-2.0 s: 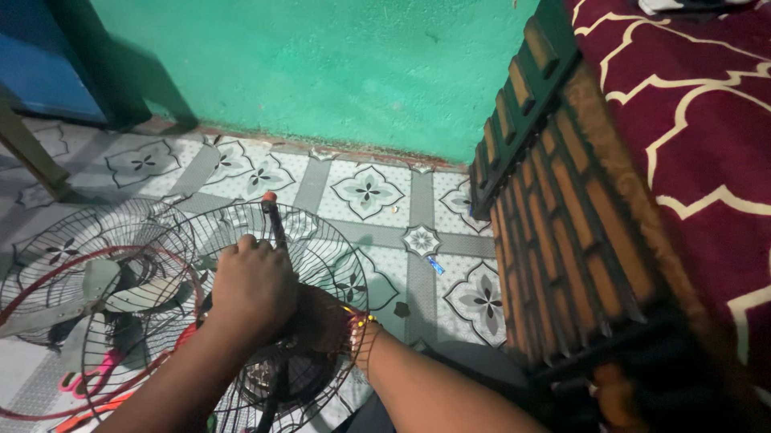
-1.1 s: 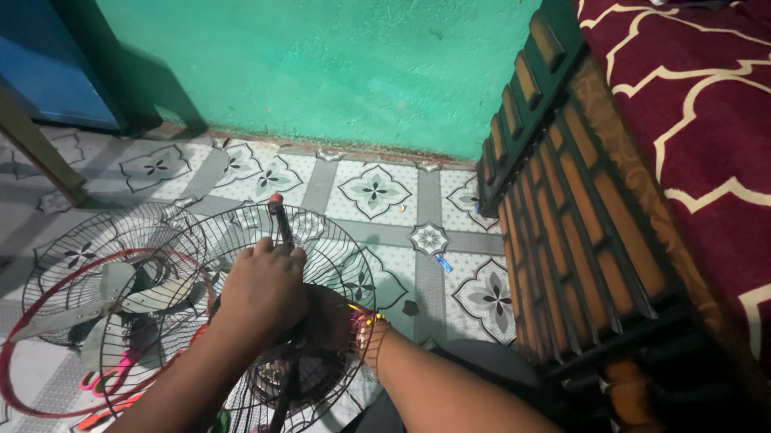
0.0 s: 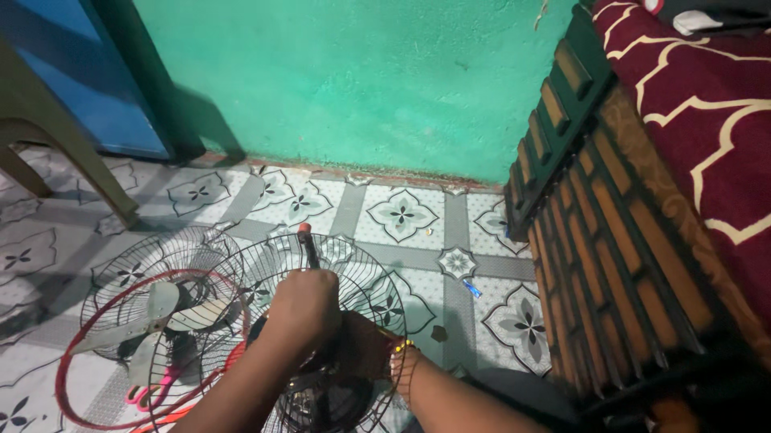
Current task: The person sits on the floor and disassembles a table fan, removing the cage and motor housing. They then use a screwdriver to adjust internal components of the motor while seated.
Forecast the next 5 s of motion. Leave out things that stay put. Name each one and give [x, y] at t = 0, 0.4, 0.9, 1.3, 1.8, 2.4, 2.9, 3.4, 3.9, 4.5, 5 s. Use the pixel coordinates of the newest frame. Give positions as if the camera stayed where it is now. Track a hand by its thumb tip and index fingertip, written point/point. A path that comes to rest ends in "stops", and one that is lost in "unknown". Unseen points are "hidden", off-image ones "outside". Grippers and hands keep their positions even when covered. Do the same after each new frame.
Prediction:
dark metal fan motor: hidden hidden hidden [306, 345] [340, 337] [332, 336] [380, 288] [414, 267] [420, 255] [468, 229] [464, 217]
black wire rear fan guard: [301, 337] [301, 337] [301, 337] [301, 337] [301, 337] [301, 337] [301, 337] [329, 328] [321, 304] [351, 200] [341, 196]
black fan base with curved arms: [328, 399] [328, 399] [328, 399] [328, 399] [328, 399] [328, 399] [328, 399] [322, 385] [318, 368] [337, 270] [344, 258]
left hand: [325, 300]/[325, 299] [325, 301]/[323, 305] [323, 314]/[316, 315] [297, 247]/[281, 269] [310, 305]/[303, 326] [156, 361]/[166, 360] [136, 397]/[177, 413] outside/[297, 413] [330, 392]/[337, 405] [363, 244]/[373, 258] [341, 362]/[340, 372]
right hand: [328, 375]/[315, 349] [330, 373]/[304, 330] [325, 363]/[311, 350] [321, 355]/[305, 348] [329, 334]/[328, 345] [347, 329]/[329, 321] [406, 272]/[384, 282] [447, 265]/[410, 260] [447, 247]/[419, 235] [511, 234]/[472, 219] [506, 221]/[464, 191]

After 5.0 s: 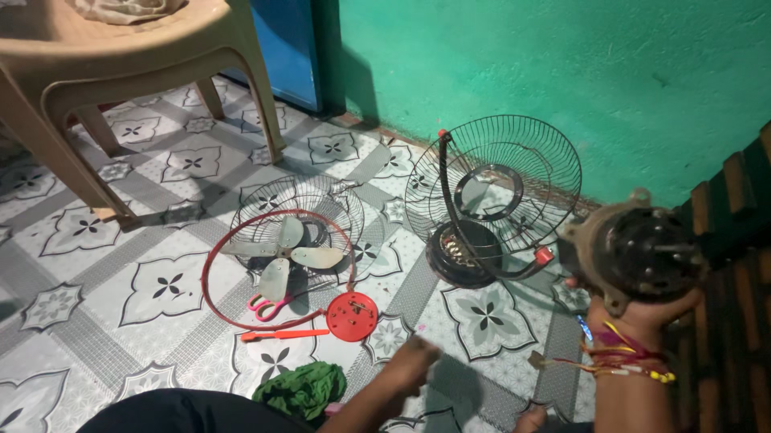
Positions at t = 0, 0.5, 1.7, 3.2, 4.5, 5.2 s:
dark metal fan motor: [638, 253] [403, 310] [416, 313] [424, 315] stops
left hand: [439, 352]/[433, 361] [334, 349]/[331, 346] [354, 328]/[356, 321] [382, 364]/[377, 364] [379, 348]/[383, 345] [382, 349]/[385, 355]
right hand: [701, 272]/[646, 225] [424, 274]/[422, 272] [429, 321]/[440, 295] [386, 351]/[387, 353] [389, 348]/[393, 339] [391, 348]/[391, 333]

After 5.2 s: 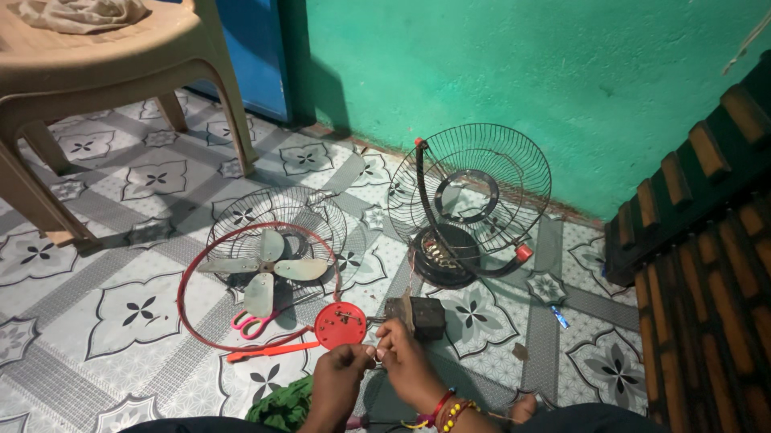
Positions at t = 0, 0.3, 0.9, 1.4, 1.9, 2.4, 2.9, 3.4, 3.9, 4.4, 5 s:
left hand: [372, 354]/[375, 359] [377, 357]/[379, 356] [372, 350]/[374, 348] [377, 352]/[379, 347] [376, 347]/[381, 346] [378, 351]/[381, 343] [373, 351]/[377, 349] [370, 349]/[372, 343] [374, 349]/[375, 342] [373, 347]/[375, 346] [374, 354]/[368, 328]

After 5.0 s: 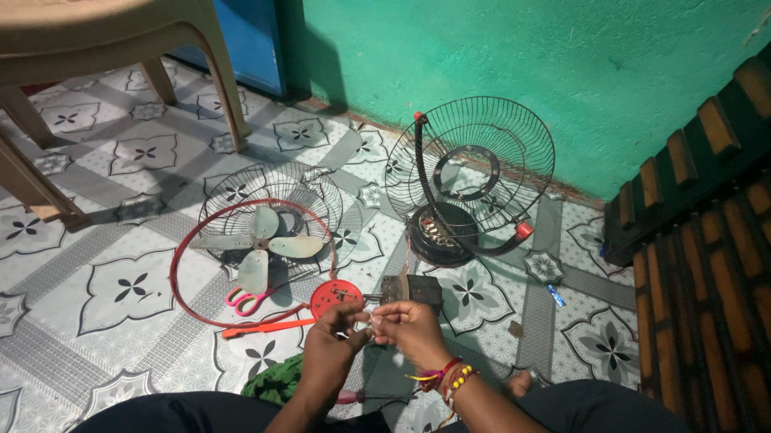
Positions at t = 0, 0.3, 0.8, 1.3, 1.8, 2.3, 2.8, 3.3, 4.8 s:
black fan base with curved arms: [442, 235] [442, 235] [442, 235] [442, 235] [442, 235] [442, 235] [448, 236] [462, 244] hidden
left hand: [370, 333]/[365, 307] [371, 329]/[368, 318] [362, 323]/[364, 318] [370, 335]/[370, 323] [337, 319]/[327, 315] [349, 339]/[341, 335] [370, 319]/[361, 314] [527, 220]/[496, 201] [538, 205]/[506, 216]
right hand: [375, 320]/[374, 316] [377, 319]/[376, 315] [376, 321]/[374, 316] [378, 322]/[377, 319] [379, 321]/[378, 325] [508, 235]/[538, 243] [498, 225]/[501, 224] [466, 239]/[455, 233] [460, 245]/[456, 253]

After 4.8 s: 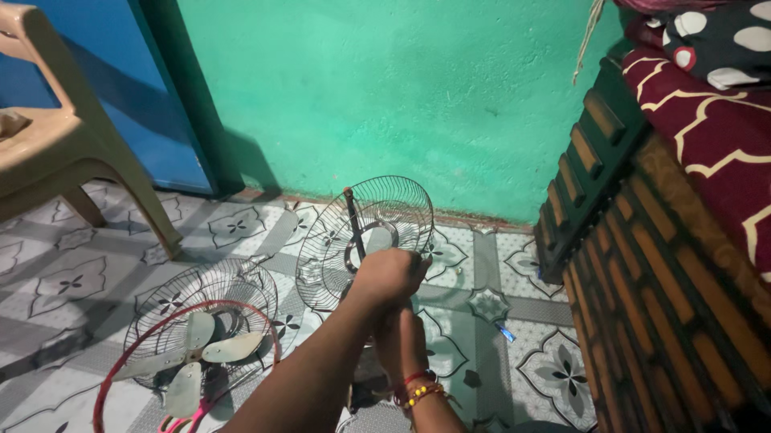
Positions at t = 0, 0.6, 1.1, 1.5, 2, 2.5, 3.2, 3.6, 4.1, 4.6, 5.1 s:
dark metal fan motor: [367, 387] [367, 387] [367, 387] [367, 387] [367, 387] [367, 387] [367, 387] [350, 378] [347, 404] stops
black wire rear fan guard: [367, 243] [369, 241] [368, 236] [359, 237] [360, 252] [259, 305] [272, 275] [280, 275] stops
black fan base with curved arms: hidden hidden hidden hidden [370, 293] [412, 304] [413, 297] stops
left hand: [429, 263]/[409, 278] [429, 264]/[410, 273] [431, 252]/[414, 258] [410, 269]/[393, 273] [391, 304]/[378, 301] [299, 350]/[286, 355] [294, 320]/[291, 303] outside outside/[266, 431] outside outside
right hand: [375, 314]/[375, 321] [380, 305]/[378, 306] [377, 307]/[375, 315] [366, 318]/[364, 303] [384, 294]/[383, 289] [422, 287]/[416, 288] [409, 312]/[424, 303] [342, 359]/[382, 335] outside/[356, 365] outside/[353, 374] outside/[348, 375]

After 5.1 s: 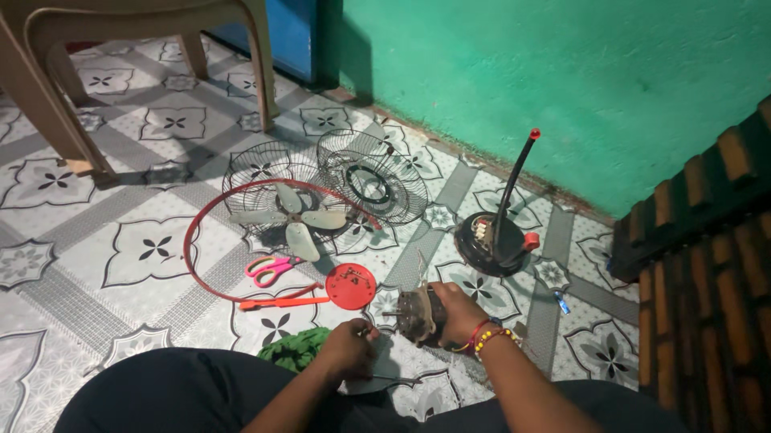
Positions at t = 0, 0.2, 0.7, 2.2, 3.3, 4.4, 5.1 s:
dark metal fan motor: [422, 313] [420, 315] [414, 312] [432, 299] [407, 305] [412, 314] [401, 314]
pink-handled screwdriver: [376, 378] [376, 378] [376, 378] [376, 378] [376, 378] hidden [352, 352]
left hand: [373, 341]/[377, 338] [367, 335]/[370, 333] [370, 333]/[374, 339] [368, 345]/[368, 340] [366, 355]/[366, 341] [371, 360]/[379, 346] [359, 314]/[368, 321]
right hand: [439, 345]/[427, 288] [439, 344]/[430, 293] [425, 339]/[421, 289] [437, 322]/[439, 268] [406, 336]/[405, 278] [417, 346]/[410, 278] [407, 328]/[406, 298]

